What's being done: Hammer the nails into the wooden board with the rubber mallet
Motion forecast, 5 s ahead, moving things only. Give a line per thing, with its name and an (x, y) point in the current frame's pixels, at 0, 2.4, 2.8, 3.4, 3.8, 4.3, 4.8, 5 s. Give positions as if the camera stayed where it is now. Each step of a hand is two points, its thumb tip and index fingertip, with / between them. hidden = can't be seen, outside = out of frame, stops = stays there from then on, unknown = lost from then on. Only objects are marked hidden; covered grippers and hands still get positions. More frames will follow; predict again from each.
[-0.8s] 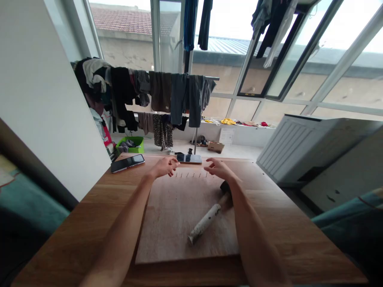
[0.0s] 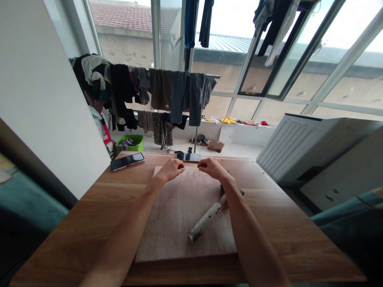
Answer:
rubber mallet with black head and white handle: (214, 210) (214, 210) (214, 210) (214, 210) (214, 210) (214, 210) (241, 215) (234, 209)
wooden board: (187, 204) (158, 206) (142, 208) (205, 207) (197, 208) (193, 206) stops
left hand: (185, 169)/(185, 171) (100, 270)/(109, 239) unknown
right hand: (200, 169)/(197, 169) (216, 250)/(211, 231) (197, 250)/(190, 232) (264, 239)/(258, 231) (258, 240)/(252, 228) (214, 209)/(210, 203) (235, 200)/(237, 199) (231, 203)/(236, 190)

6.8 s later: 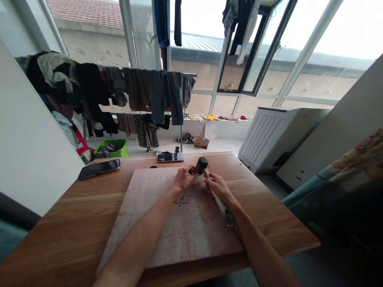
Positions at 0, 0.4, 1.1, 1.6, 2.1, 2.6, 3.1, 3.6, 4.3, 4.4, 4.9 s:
metal nail: hidden hidden hidden hidden (191, 195) (191, 175) (188, 174) stops
left hand: (197, 173)/(199, 172) (196, 175)/(198, 172) (196, 174)/(197, 166) (196, 175)/(197, 168) (188, 193)/(186, 189) (189, 180)/(190, 179) (188, 174)/(190, 172) (189, 174)/(189, 168) (186, 183)/(186, 178) (184, 194)/(184, 190) (175, 177)/(178, 177)

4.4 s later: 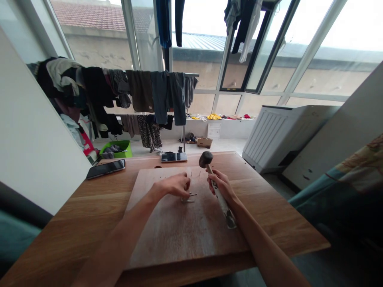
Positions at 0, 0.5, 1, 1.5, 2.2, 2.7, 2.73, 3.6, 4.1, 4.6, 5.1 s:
rubber mallet with black head and white handle: (217, 187) (216, 188) (215, 188) (211, 185) (203, 194) (207, 190) (207, 190) (213, 201) (217, 211) (199, 191) (193, 194)
left hand: (188, 194)/(188, 190) (179, 178)/(182, 177) (182, 177)/(185, 179) (184, 175)/(187, 171) (184, 176)/(187, 173) (189, 181)/(187, 177) (191, 185)/(189, 181) (178, 172)/(179, 171) (179, 173)/(180, 172) (178, 176)/(180, 174) (178, 175)/(180, 170)
right hand: (209, 174)/(206, 172) (208, 175)/(206, 173) (207, 175)/(206, 174) (200, 171)/(198, 171) (192, 182)/(191, 180) (199, 176)/(196, 174) (200, 175)/(197, 174) (199, 189)/(200, 188) (200, 194)/(201, 196) (187, 171)/(189, 174) (182, 177)/(182, 179)

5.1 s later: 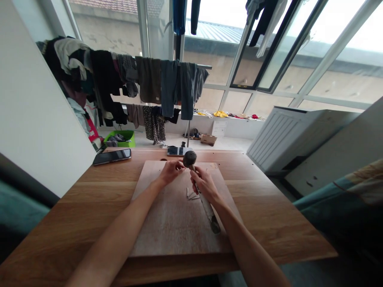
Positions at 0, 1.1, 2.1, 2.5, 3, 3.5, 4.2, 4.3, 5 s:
rubber mallet with black head and white handle: (200, 189) (205, 189) (199, 185) (193, 189) (195, 189) (205, 184) (202, 186) (201, 186) (188, 189)
metal nail: hidden (188, 188) (175, 167) (174, 168) (174, 168) (165, 169) stops
left hand: (184, 169)/(186, 164) (181, 191)/(184, 192) (178, 168)/(179, 166) (178, 169)/(179, 162) (180, 169)/(179, 162) (192, 196)/(189, 195) (168, 170)/(170, 172) (169, 170)/(171, 172) (172, 170)/(173, 170)
right hand: (190, 171)/(189, 174) (196, 169)/(197, 173) (189, 166)/(189, 168) (183, 170)/(182, 170) (185, 170)/(185, 172) (201, 162)/(200, 164) (196, 165)/(195, 166) (195, 165)/(194, 167) (180, 173)/(178, 177)

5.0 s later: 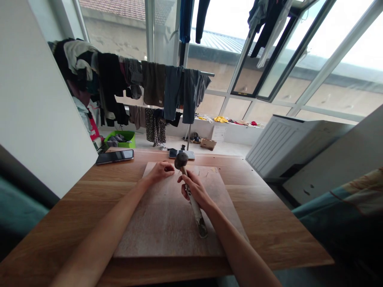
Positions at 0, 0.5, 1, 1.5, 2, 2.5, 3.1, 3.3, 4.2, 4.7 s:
rubber mallet with black head and white handle: (190, 192) (190, 196) (205, 184) (206, 186) (206, 185) (201, 188) (196, 190) (193, 190) (201, 189) (216, 186)
metal nail: (172, 171) (172, 172) (167, 171) (162, 171) stops
metal nail: hidden hidden hidden hidden (188, 197) (176, 165) (168, 171) (168, 171) (164, 171) (162, 172)
left hand: (174, 172)/(174, 173) (173, 173)/(174, 173) (185, 190)/(182, 187) (187, 204)/(186, 203) (184, 199)/(188, 197) (175, 174)/(178, 170) (169, 171)/(170, 169) (169, 172)/(170, 170) (173, 171)/(173, 166) (194, 202)/(202, 207)
right hand: (183, 175)/(181, 179) (179, 177)/(180, 182) (200, 166)/(199, 171) (202, 166)/(200, 171) (202, 166)/(201, 170) (194, 170)/(193, 175) (188, 173)/(188, 178) (184, 173)/(185, 177) (192, 170)/(191, 173) (214, 169)/(213, 167)

